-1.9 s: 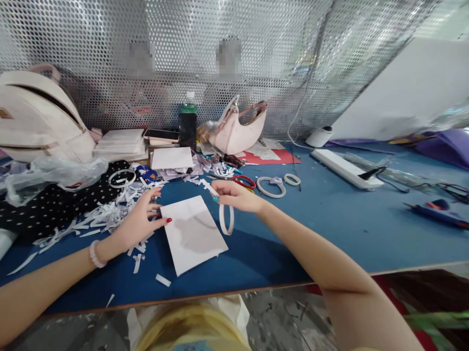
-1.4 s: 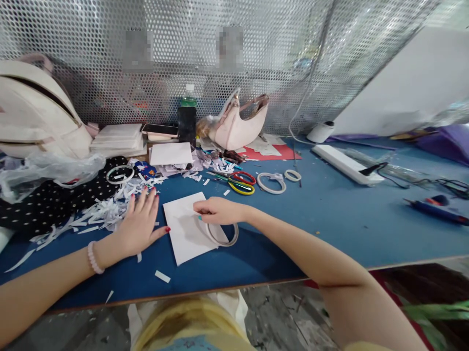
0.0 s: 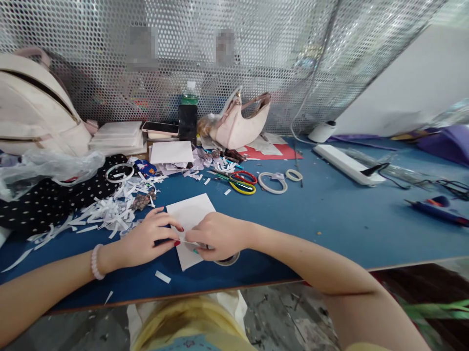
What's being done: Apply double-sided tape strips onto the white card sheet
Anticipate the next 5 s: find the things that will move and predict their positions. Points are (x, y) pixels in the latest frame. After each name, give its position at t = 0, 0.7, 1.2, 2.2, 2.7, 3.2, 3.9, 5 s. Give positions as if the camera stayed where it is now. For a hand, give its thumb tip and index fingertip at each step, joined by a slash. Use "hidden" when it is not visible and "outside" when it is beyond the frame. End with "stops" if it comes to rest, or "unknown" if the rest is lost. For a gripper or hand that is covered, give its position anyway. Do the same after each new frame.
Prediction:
white card sheet: (192, 220) (195, 230) stops
large double-sided tape roll: (226, 253) (233, 226) (233, 224) (239, 202) (234, 207) (236, 211) stops
left hand: (174, 239)/(179, 245) (175, 249)/(181, 257) (174, 250)/(179, 257) (162, 223)/(161, 241) (159, 221)/(159, 239) (165, 226)/(173, 234) (167, 238)/(180, 241) (165, 220)/(175, 218)
right hand: (197, 248)/(190, 244) (203, 213)/(192, 201) (205, 210)/(197, 200) (231, 184)/(232, 186) (232, 185)/(233, 187) (187, 227)/(184, 219) (184, 232)/(182, 228) (193, 210)/(191, 215)

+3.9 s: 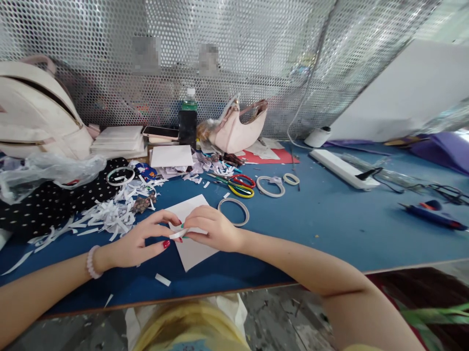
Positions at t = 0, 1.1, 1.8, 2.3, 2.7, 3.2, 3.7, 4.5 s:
white card sheet: (195, 242) (196, 234) (201, 238) (212, 250) (214, 251) (213, 252) (214, 253) (214, 248)
left hand: (168, 240)/(180, 244) (166, 223)/(175, 220) (169, 231)/(180, 223) (168, 238)/(182, 228) (167, 238)/(181, 233) (168, 240)/(181, 234) (168, 242)/(182, 238) (165, 242)/(183, 240)
right hand: (184, 234)/(182, 231) (194, 213)/(191, 218) (193, 213)/(189, 215) (192, 227)/(192, 230) (188, 229)/(187, 233) (187, 230)/(187, 234) (187, 231)/(187, 234) (200, 208)/(195, 205)

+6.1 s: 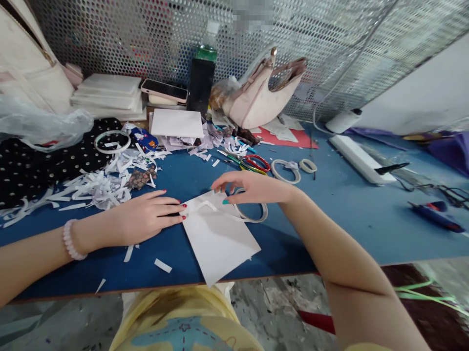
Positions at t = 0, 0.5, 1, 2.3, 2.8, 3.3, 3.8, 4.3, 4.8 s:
white card sheet: (220, 235) (221, 236) (221, 234) (221, 228) (220, 228) (221, 228) (220, 224) (218, 219) (217, 212)
large double-sided tape roll: (251, 208) (251, 208) (262, 212) (255, 200) (252, 192) (253, 195) (250, 193) (240, 176) (242, 183)
left hand: (165, 222)/(184, 221) (165, 221)/(182, 221) (163, 222)/(182, 221) (165, 222)/(183, 222) (166, 222)/(183, 222) (166, 224)/(183, 222) (168, 226)/(185, 222) (171, 231)/(185, 227) (170, 234)/(189, 224)
right hand: (223, 203)/(209, 193) (221, 204)/(221, 207) (228, 205)/(226, 206) (237, 171)/(237, 173) (247, 161)/(244, 163) (221, 187)/(223, 189) (219, 191)/(224, 192) (226, 198)/(236, 201) (231, 201)/(236, 205)

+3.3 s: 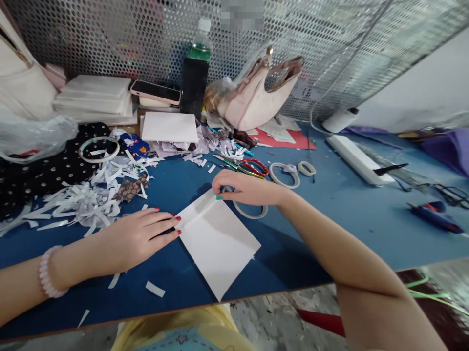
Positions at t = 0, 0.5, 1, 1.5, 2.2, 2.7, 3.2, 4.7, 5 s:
white card sheet: (218, 242) (216, 238) (214, 232) (213, 225) stops
large double-sided tape roll: (251, 205) (246, 202) (235, 184) (237, 191) (238, 206) (238, 205) (238, 206) (240, 208) (244, 212)
left hand: (158, 240)/(177, 235) (161, 242)/(179, 236) (164, 248)/(180, 241) (163, 252)/(183, 238) (163, 261)/(184, 241) (166, 266)/(184, 242) (167, 263)/(184, 241) (165, 261)/(183, 237) (170, 237)/(191, 226)
right hand: (216, 196)/(219, 198) (215, 202)/(219, 202) (222, 211)/(233, 215) (227, 215)/(232, 219) (211, 194)/(216, 200) (209, 194)/(214, 200) (210, 195)/(214, 200) (212, 195)/(215, 199) (208, 199)/(217, 198)

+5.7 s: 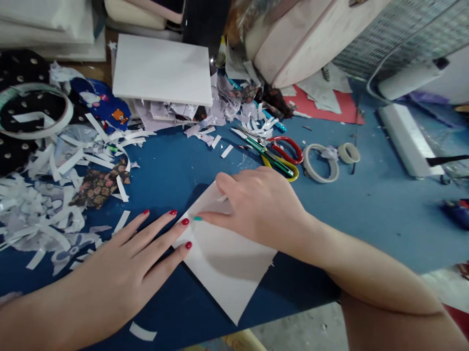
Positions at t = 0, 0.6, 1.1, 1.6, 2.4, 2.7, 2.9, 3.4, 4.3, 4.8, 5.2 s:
white card sheet: (230, 252) (226, 248) (226, 247) (229, 248) (227, 249) (226, 247) (226, 247) (226, 248) (225, 254) (227, 256) (236, 210)
large double-sided tape roll: (271, 220) (271, 212) (301, 210) (309, 223) (307, 213) (308, 212) (307, 212) (306, 212) (292, 210) (286, 209) (296, 188)
left hand: (162, 272)/(190, 250) (163, 271)/(186, 253) (165, 274)/(186, 256) (160, 275)/(186, 254) (165, 277)/(189, 255) (166, 279)/(188, 256) (165, 279)/(186, 258) (164, 279)/(187, 259) (149, 262)/(185, 250) (158, 265)/(181, 245) (149, 288)/(180, 264)
right hand: (197, 213)/(225, 198) (232, 192)/(235, 194) (234, 188)/(242, 195) (244, 201)/(264, 210) (243, 191)/(258, 201) (235, 190)/(248, 197) (234, 188)/(247, 196) (232, 187)/(245, 195) (204, 202)/(233, 190) (231, 194)/(239, 195) (344, 157)/(326, 165)

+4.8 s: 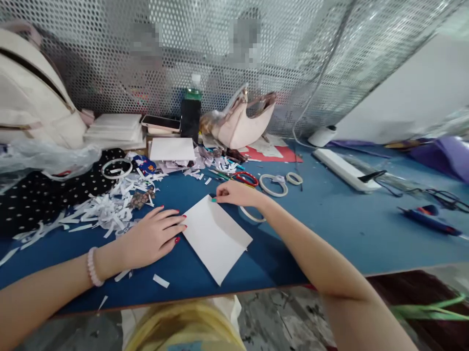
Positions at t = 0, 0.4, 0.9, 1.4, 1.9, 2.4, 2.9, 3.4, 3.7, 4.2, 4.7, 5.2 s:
white card sheet: (215, 237) (210, 197) (184, 205) (184, 206) (179, 182) (175, 169) (168, 169) (165, 177) (166, 180) (163, 183) stops
large double-sided tape roll: (253, 212) (240, 190) hidden hidden hidden hidden (231, 232) (224, 228) stops
green thread snips: (223, 175) (223, 175) (223, 175) (223, 175) (223, 175) (223, 175) (223, 175) (222, 173) (220, 174) (212, 193) (200, 203) (193, 198)
left hand: (174, 236)/(187, 229) (171, 227)/(185, 227) (166, 201)/(178, 209) (162, 197)/(173, 205) (166, 205)/(161, 200) (165, 205)/(163, 203) (160, 200)/(153, 197) (158, 200)/(152, 192) (157, 201)/(151, 191) (159, 199)/(152, 191) (156, 198)/(153, 189) (157, 199)/(156, 183)
right hand: (214, 200)/(220, 202) (236, 169)/(239, 174) (206, 231)/(212, 233) (201, 239)/(208, 238) (203, 219)/(207, 222) (209, 199)/(207, 190) (210, 222)/(201, 208) (226, 179)/(222, 177) (228, 180)/(227, 179) (208, 196)/(210, 194) (196, 204)/(201, 200) (189, 198)/(194, 194)

